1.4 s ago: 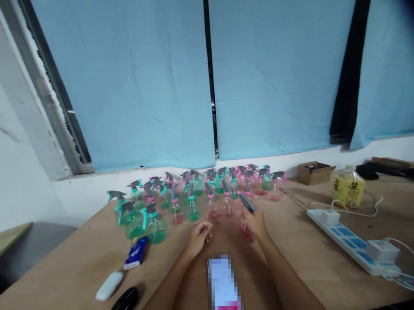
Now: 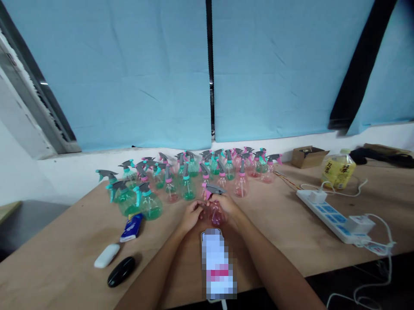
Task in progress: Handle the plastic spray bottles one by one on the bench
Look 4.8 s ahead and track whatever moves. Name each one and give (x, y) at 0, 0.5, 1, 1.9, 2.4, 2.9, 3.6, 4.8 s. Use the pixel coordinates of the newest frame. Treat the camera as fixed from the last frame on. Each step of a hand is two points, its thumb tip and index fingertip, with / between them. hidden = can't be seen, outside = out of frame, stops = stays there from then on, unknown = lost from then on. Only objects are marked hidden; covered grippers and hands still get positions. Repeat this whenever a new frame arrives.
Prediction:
pink spray bottle: (217, 211) (217, 211) (216, 211) (217, 210) (231, 198) (251, 192) (262, 189) (259, 190)
left hand: (205, 203)/(206, 206) (205, 204)/(206, 207) (206, 204)/(207, 207) (205, 204)/(206, 206) (204, 205)/(206, 207) (202, 203)/(203, 204) (177, 196)/(175, 191) (157, 196)/(144, 194)
right hand: (210, 198)/(208, 200) (210, 198)/(210, 201) (211, 199)/(209, 201) (212, 198)/(210, 200) (232, 183)/(230, 184) (247, 183)/(259, 175) (260, 183)/(272, 173) (222, 194)/(219, 193)

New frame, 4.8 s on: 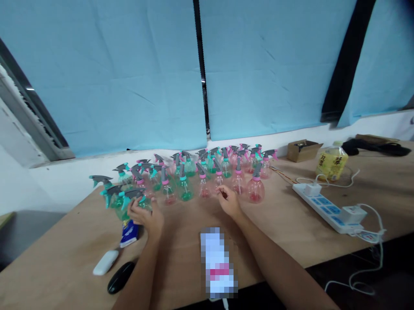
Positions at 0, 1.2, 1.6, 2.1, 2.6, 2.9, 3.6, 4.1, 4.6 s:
green spray bottle: (141, 208) (207, 207) (216, 209) stops
left hand: (154, 199)/(140, 198) (199, 208)/(200, 196) (196, 206)/(198, 204) (190, 204)/(192, 203) (190, 204)/(192, 203) (190, 204)/(192, 204) (194, 205)/(195, 206) stops
right hand: (219, 194)/(216, 193) (205, 202)/(204, 191) (210, 199)/(208, 194) (212, 194)/(210, 193) (206, 199)/(203, 196) (208, 199)/(201, 193) (207, 199)/(203, 198) stops

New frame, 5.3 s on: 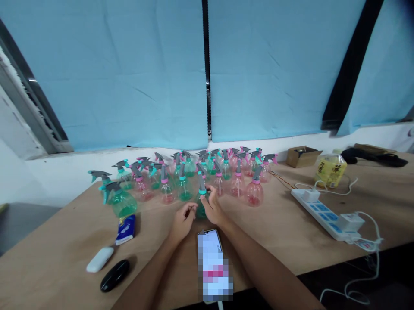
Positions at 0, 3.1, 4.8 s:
green spray bottle: (203, 201) (139, 208) (139, 208)
pink spray bottle: (167, 190) hidden (214, 207)
right hand: (203, 198)/(206, 188) (204, 196)/(196, 204) (210, 195)/(210, 194)

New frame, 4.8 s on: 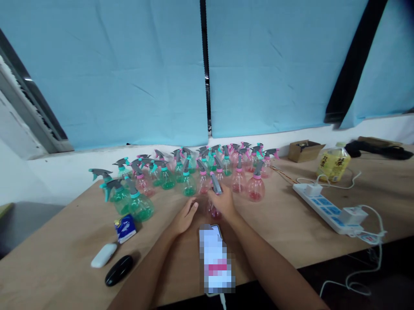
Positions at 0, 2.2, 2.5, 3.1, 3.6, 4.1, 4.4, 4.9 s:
pink spray bottle: (215, 203) (214, 208) (214, 208) (213, 209) (214, 208) (211, 205) (202, 202) (183, 198)
left hand: (195, 204)/(199, 199) (201, 210)/(204, 211) (201, 211)/(204, 212) (201, 212)/(204, 212) (201, 212)/(203, 213) (198, 212)/(199, 216) (193, 206)/(195, 210) (197, 207)/(199, 206)
right hand: (210, 191)/(211, 190) (206, 197)/(201, 193) (205, 197)/(202, 194) (206, 197)/(202, 193) (206, 196)/(204, 193) (207, 196)/(204, 191) (207, 194)/(205, 188) (196, 204)/(190, 193)

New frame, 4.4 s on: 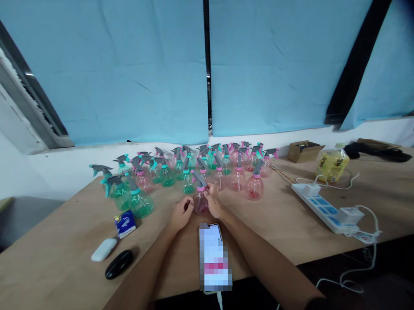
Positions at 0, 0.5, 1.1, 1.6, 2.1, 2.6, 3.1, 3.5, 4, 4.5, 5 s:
pink spray bottle: (201, 199) (183, 194) (163, 189) stops
green spray bottle: (188, 181) (188, 181) (188, 181) (188, 181) (187, 181) (189, 180) (189, 183) (189, 187) (201, 194) (210, 197) (215, 200)
left hand: (192, 203)/(194, 207) (196, 204)/(199, 204) (189, 197)/(178, 187) (182, 192)/(173, 184) (192, 187)/(181, 176) (193, 188)/(181, 177) (193, 189)/(182, 180) (196, 196)/(182, 185) (205, 207)/(197, 194) (209, 209)/(206, 195) (202, 202)/(203, 196)
right hand: (206, 191)/(204, 186) (195, 201)/(190, 190) (198, 197)/(191, 195) (200, 196)/(193, 201) (200, 196)/(193, 203) (200, 196)/(193, 204) (199, 196)/(193, 204) (201, 196)/(195, 205) (203, 191)/(208, 180) (206, 191)/(208, 174) (208, 190)/(202, 183)

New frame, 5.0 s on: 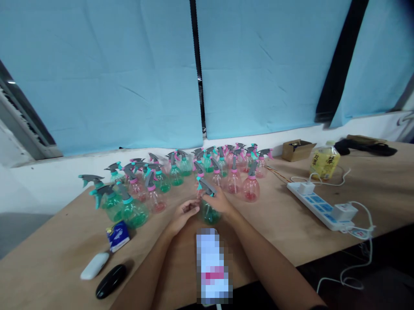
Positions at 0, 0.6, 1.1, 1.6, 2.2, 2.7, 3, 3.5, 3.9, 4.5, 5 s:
green spray bottle: (210, 207) (210, 209) (209, 210) (207, 209) (206, 209) (205, 206) (201, 203) (183, 195) (181, 193) (182, 189) (182, 189)
left hand: (198, 208)/(200, 202) (194, 202)/(196, 201) (195, 202)/(197, 201) (195, 203)/(197, 203) (195, 203)/(195, 205) (194, 202)/(194, 204) (188, 199)/(192, 205) (195, 203)/(199, 207) (186, 198)/(189, 201) (178, 198)/(181, 199) (191, 199)/(190, 193)
right hand: (203, 196)/(198, 189) (201, 197)/(195, 194) (199, 198)/(193, 192) (199, 197)/(193, 190) (199, 196)/(194, 190) (200, 192)/(197, 191) (200, 194)/(200, 187) (198, 208)/(194, 201) (201, 204)/(196, 200) (208, 191)/(210, 180) (204, 192)/(208, 181)

